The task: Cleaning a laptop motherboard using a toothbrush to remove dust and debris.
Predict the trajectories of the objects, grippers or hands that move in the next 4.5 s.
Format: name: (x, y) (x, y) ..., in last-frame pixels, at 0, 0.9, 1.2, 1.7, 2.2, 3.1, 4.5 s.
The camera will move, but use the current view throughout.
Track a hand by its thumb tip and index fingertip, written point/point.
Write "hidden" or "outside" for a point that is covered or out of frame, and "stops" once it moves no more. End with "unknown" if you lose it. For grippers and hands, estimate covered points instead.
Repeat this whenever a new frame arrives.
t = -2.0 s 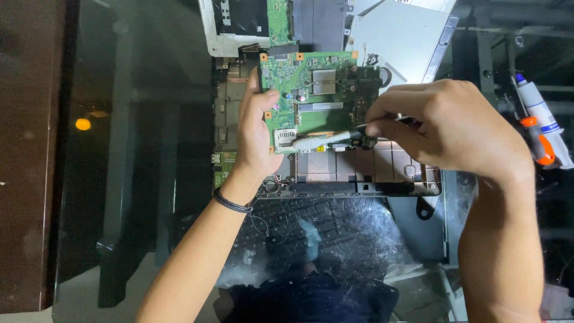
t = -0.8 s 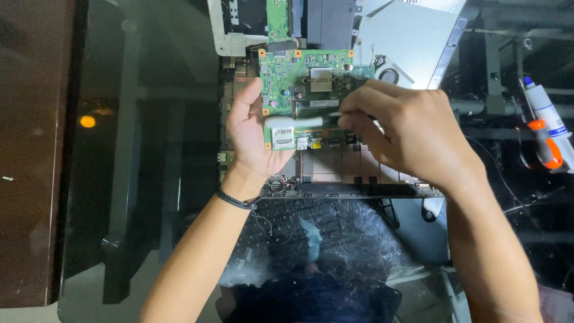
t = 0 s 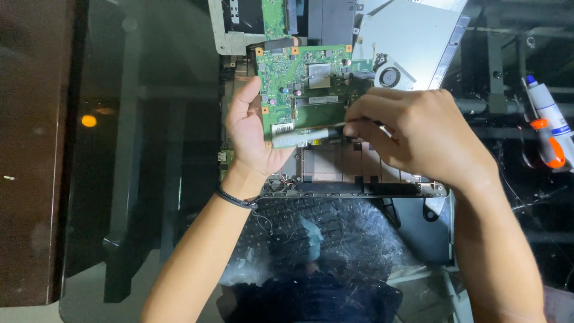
white and black toothbrush: (339, 131) (348, 121) (337, 123) (342, 125) (346, 136) (364, 131) (363, 130)
right hand: (351, 125)/(352, 121) (362, 119)/(356, 114) (350, 121)/(344, 113) (356, 120)/(347, 114) (355, 134)/(348, 129) (382, 128)/(371, 122) (378, 129)/(366, 123)

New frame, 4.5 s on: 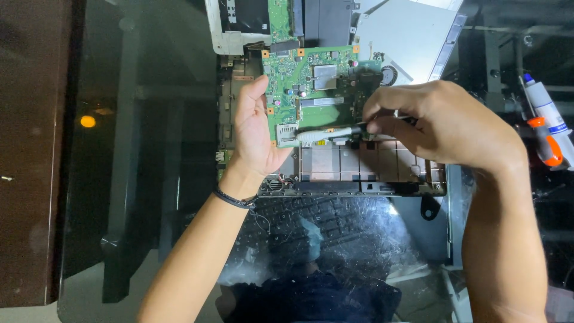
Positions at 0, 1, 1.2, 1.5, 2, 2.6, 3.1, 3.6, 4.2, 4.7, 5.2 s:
green laptop motherboard: (315, 96) (317, 97) (316, 96) (315, 95) (317, 97) (313, 93) (314, 91) (315, 90) (325, 104) (325, 108) (320, 107)
white and black toothbrush: (361, 128) (375, 127) (373, 135) (387, 121) (400, 127) (403, 131) (403, 137) (406, 126) (394, 130) (407, 129) (401, 129)
left hand: (265, 79)/(292, 68) (266, 80)/(290, 70) (264, 79)/(293, 67) (263, 78)/(288, 66) (265, 79)/(291, 68) (271, 82)/(286, 70) (270, 81)/(290, 72) (271, 102)/(294, 77) (306, 116)/(312, 68) (301, 121)/(305, 85) (297, 119)/(301, 86)
right hand: (375, 127)/(363, 122) (390, 124)/(378, 120) (390, 132)/(376, 127) (404, 116)/(395, 115) (415, 122)/(409, 124) (419, 131)/(408, 124) (418, 142)/(408, 131) (405, 145)/(406, 114) (405, 139)/(398, 134) (417, 139)/(412, 134) (408, 133)/(417, 135)

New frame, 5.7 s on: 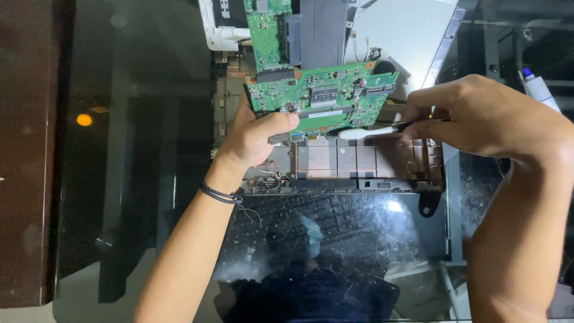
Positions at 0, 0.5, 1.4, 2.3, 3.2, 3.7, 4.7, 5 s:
green laptop motherboard: (317, 105) (321, 108) (311, 99) (303, 91) (304, 97) (306, 99) stops
white and black toothbrush: (403, 127) (404, 132) (397, 151) (415, 143) (418, 124) (412, 139) (443, 114) (442, 86)
left hand: (294, 117)/(295, 80) (295, 120)/(296, 91) (284, 130)/(276, 111) (271, 94)/(293, 46) (271, 97)/(295, 50) (273, 99)/(299, 50) (271, 99)/(296, 51) (271, 104)/(281, 90)
right hand: (410, 135)/(411, 135) (411, 139)/(413, 141) (410, 161)/(409, 159) (430, 156)/(429, 153) (430, 134)/(426, 133) (425, 147)/(419, 148) (454, 129)/(443, 115) (450, 92)/(452, 80)

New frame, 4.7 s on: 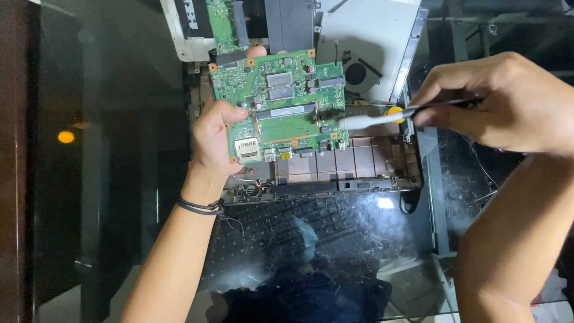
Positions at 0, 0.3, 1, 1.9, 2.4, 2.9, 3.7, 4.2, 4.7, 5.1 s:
green laptop motherboard: (275, 106) (279, 109) (285, 114) (293, 115) (297, 118) (299, 121) (294, 121) (287, 121) (294, 123) (298, 126)
white and black toothbrush: (410, 113) (407, 85) (419, 60) (357, 97) (328, 103) (316, 84) (308, 100) (308, 96) (317, 74) (320, 87)
left hand: (240, 108)/(261, 59) (243, 112)/(251, 98) (253, 121)/(275, 76) (252, 121)/(254, 134) (245, 119)/(251, 123) (250, 125)/(255, 129) (218, 91)/(239, 87) (205, 81)/(269, 61) (227, 91)/(261, 86) (271, 120)/(273, 81)
right hand: (421, 127)/(411, 114) (415, 91)/(416, 80) (428, 63)/(429, 53) (372, 97)/(373, 85) (339, 103)/(338, 93) (329, 76)/(330, 78) (322, 93)/(318, 93) (322, 87)/(320, 89) (332, 68)/(333, 68) (329, 85)/(332, 82)

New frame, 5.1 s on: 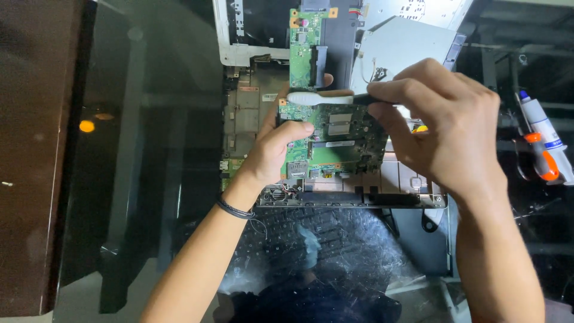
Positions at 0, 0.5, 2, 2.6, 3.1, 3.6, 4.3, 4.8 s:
green laptop motherboard: (332, 134) (327, 132) (326, 131) (324, 131) (320, 127) stops
white and black toothbrush: (361, 99) (375, 103) (445, 94) (426, 109) (426, 104) (434, 107) (425, 120) (422, 119)
left hand: (307, 126)/(312, 89) (308, 130)/(316, 74) (307, 125)/(314, 75) (305, 126)/(311, 74) (300, 123)/(305, 76) (297, 122)/(311, 74) (296, 121)/(300, 75) (296, 123)/(302, 78)
right hand: (370, 98)/(375, 95) (385, 100)/(389, 95) (454, 98)/(458, 85) (437, 110)/(436, 100) (440, 104)/(434, 99) (446, 110)/(443, 102) (437, 126)/(449, 122) (430, 126)/(427, 116)

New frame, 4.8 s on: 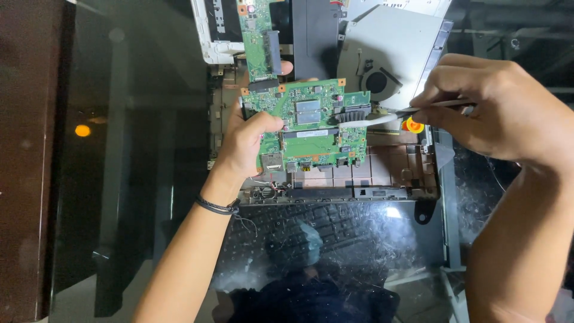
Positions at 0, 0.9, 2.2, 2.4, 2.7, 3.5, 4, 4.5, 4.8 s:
green laptop motherboard: (301, 126) (314, 139) (320, 137) (323, 145) (325, 158) (324, 157) (325, 156) (326, 158) (321, 165)
white and black toothbrush: (408, 111) (382, 67) (368, 73) (366, 67) (357, 79) (346, 93) (357, 65) (345, 94) (373, 67)
left hand: (279, 121)/(284, 74) (294, 132)/(303, 82) (295, 127)/(279, 82) (295, 135)/(303, 88) (299, 127)/(309, 95) (299, 128)/(311, 94) (299, 129)/(315, 95) (301, 132)/(315, 97) (295, 129)/(313, 100)
right hand: (417, 119)/(413, 108) (389, 69)/(389, 63) (373, 55)/(375, 64) (380, 59)/(376, 56) (364, 67)/(365, 66) (354, 81)/(352, 79) (408, 35)/(365, 57) (357, 83)/(349, 79) (383, 61)/(382, 58)

